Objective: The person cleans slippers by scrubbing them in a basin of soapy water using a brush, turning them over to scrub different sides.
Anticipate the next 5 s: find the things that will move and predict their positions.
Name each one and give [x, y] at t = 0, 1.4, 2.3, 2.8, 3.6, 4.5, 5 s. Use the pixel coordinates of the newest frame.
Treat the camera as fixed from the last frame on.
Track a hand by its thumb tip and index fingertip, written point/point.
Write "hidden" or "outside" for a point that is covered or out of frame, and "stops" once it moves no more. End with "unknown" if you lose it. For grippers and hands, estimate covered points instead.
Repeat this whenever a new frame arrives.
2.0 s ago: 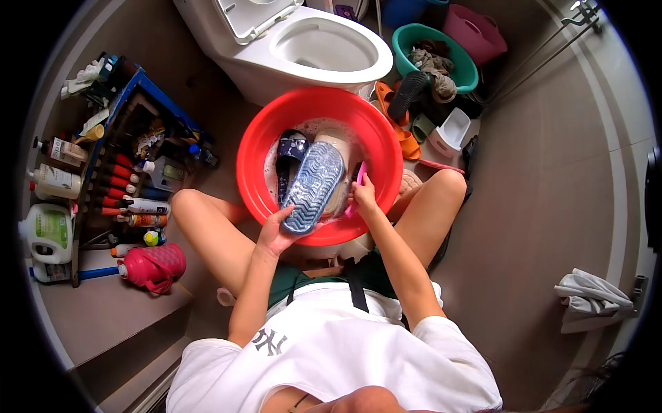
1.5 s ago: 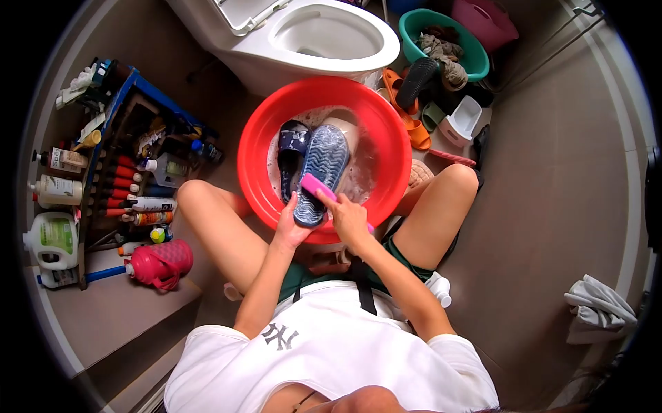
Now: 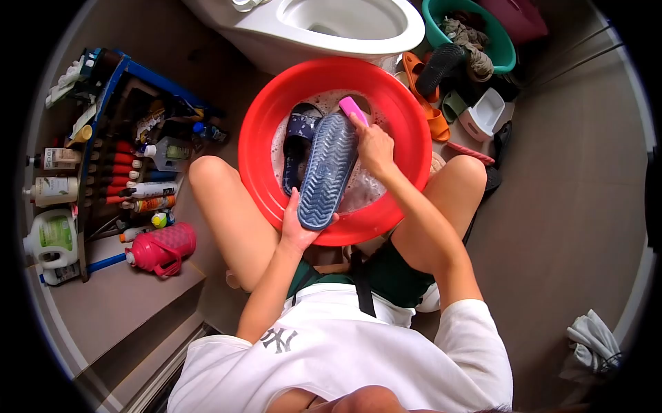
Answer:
pink scrub brush: [355, 114] [322, 201] [345, 155] [338, 160] [326, 210] [333, 173] [311, 217]
left hand: [295, 186]/[325, 179] [294, 188]/[321, 183] [295, 187]/[320, 181] [295, 186]/[316, 178] [293, 189]/[310, 183] [297, 187]/[321, 179] [289, 187]/[317, 178]
right hand: [360, 131]/[354, 115] [351, 209]/[328, 201] [358, 174]/[357, 164] [353, 174]/[353, 164] [347, 218]/[347, 204] [353, 180]/[350, 166] [335, 226]/[324, 205]

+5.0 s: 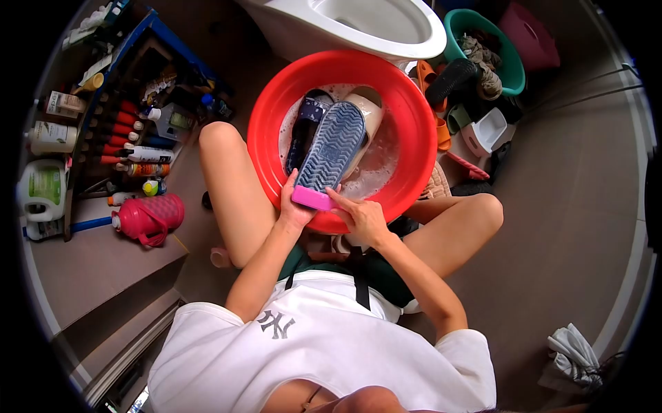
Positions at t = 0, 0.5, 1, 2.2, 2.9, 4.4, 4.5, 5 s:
blue patterned slipper: [331, 153] [331, 154] [319, 146] [331, 183] [329, 186] [338, 181] stops
pink scrub brush: [316, 199] [322, 184] [292, 191] [326, 185] [307, 131] [337, 190] [339, 194] [329, 134]
left hand: [296, 167]/[324, 163] [295, 170]/[319, 164] [286, 177]/[308, 165] [301, 149]/[313, 145] [314, 164]/[306, 154] stops
right hand: [338, 211]/[330, 189] [344, 198]/[336, 178] [309, 208]/[306, 188] [344, 206]/[338, 187] [320, 144]/[312, 135] [355, 212]/[346, 196] [359, 216]/[349, 199] [339, 153]/[335, 139]

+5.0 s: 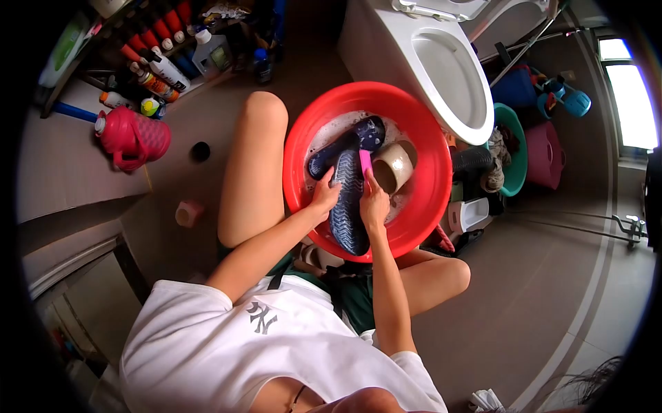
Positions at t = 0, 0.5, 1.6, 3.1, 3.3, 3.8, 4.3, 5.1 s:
blue patterned slipper: [349, 201] [347, 204] [347, 208] [349, 203] [350, 199] [349, 191] [347, 191] [351, 176]
pink scrub brush: [366, 163] [370, 206] [352, 162] [356, 248] [348, 231] [365, 154] [346, 175] [349, 190]
left hand: [340, 185]/[334, 168] [338, 181]/[334, 167] [341, 182]/[335, 163] [342, 179]/[342, 168] [343, 176]/[341, 165] [337, 183]/[346, 187] [324, 185]/[353, 191] [328, 189]/[352, 195]
right hand: [367, 184]/[369, 170] [377, 226]/[377, 212] [355, 174]/[353, 161] [363, 274]/[361, 253] [357, 256]/[354, 236] [365, 172]/[367, 155] [354, 192]/[349, 174] [358, 216]/[356, 195]

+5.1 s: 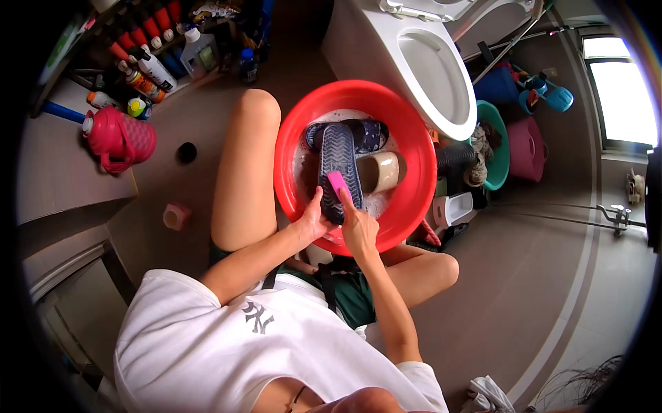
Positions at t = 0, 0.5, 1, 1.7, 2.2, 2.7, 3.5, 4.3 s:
blue patterned slipper: [339, 172] [336, 176] [339, 166] [335, 167] [332, 170] [326, 169] [338, 149] [356, 119]
pink scrub brush: [338, 186] [335, 130] [325, 208] [360, 188] [352, 125] [344, 124] [332, 205] [432, 170]
left hand: [317, 186]/[340, 191] [320, 186]/[338, 187] [306, 181]/[331, 182] [330, 191]/[332, 181] [332, 188]/[330, 179] [330, 192]/[325, 177] [325, 192]/[321, 166] [335, 141]/[367, 124]
right hand: [348, 211]/[345, 190] [342, 149]/[336, 129] [343, 235]/[332, 211] [368, 214]/[368, 193] [357, 139]/[355, 127] [345, 137]/[343, 123] [341, 236]/[337, 207] [426, 196]/[438, 173]

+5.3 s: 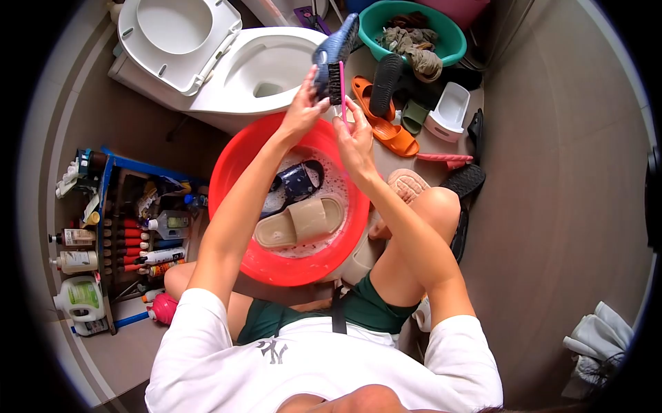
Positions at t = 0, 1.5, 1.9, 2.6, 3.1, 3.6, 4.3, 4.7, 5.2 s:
blue patterned slipper: [333, 54] [446, 145] stops
dark navy patterned slipper: [291, 187] [270, 162] [257, 204] [266, 208] [274, 204] [274, 202] [279, 199] [276, 206] [277, 200]
pink scrub brush: [339, 89] [313, 108] [280, 154] [293, 173] [258, 212] [284, 157] [261, 229] [260, 180] [282, 158]
left hand: [330, 99]/[321, 70] [249, 154]/[262, 151] [240, 197]/[251, 184] [237, 225]/[254, 212] [245, 221]/[261, 209] [245, 218]/[252, 210] [248, 220]/[266, 213] [249, 219]/[261, 209] [247, 218]/[260, 209]
right hand: [337, 121]/[345, 101] [316, 132]/[322, 115] [293, 166]/[292, 152] [301, 183]/[299, 171] [286, 231]/[262, 209] [294, 170]/[284, 155] [291, 244]/[263, 228] [278, 186]/[262, 176] [300, 170]/[288, 158]

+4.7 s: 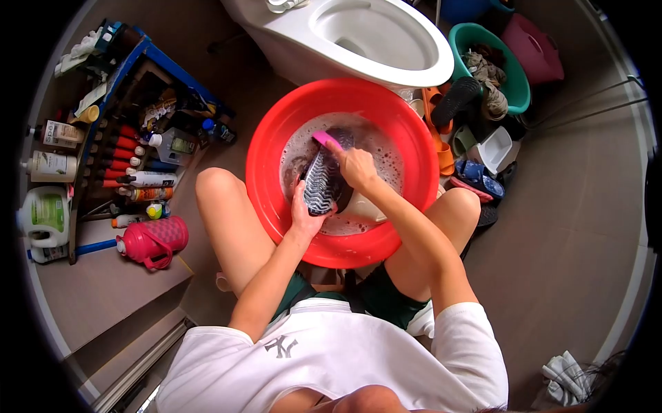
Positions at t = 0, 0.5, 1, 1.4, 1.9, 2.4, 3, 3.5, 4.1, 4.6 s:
dark navy patterned slipper: [325, 173] [329, 168] [324, 170] [324, 164] [316, 164] [321, 165] stops
pink scrub brush: [327, 141] [355, 128] [335, 182] [324, 193] [323, 133] [328, 154] [335, 192] [334, 128] [344, 176] [335, 195]
left hand: [301, 180]/[317, 174] [301, 179]/[319, 174] [299, 180]/[319, 172] [305, 182]/[320, 178] [307, 177]/[320, 171] [308, 178]/[327, 170] [327, 185]/[322, 178] [330, 189]/[334, 182] [327, 192]/[330, 184] [332, 189]/[333, 186]
right hand: [345, 157]/[330, 139] [368, 149]/[361, 131] [341, 212]/[338, 185] [339, 219]/[329, 192] [329, 150]/[325, 134] [335, 176]/[331, 153] [351, 221]/[342, 192] [339, 140]/[336, 126] [351, 194]/[345, 174] [349, 225]/[342, 195]

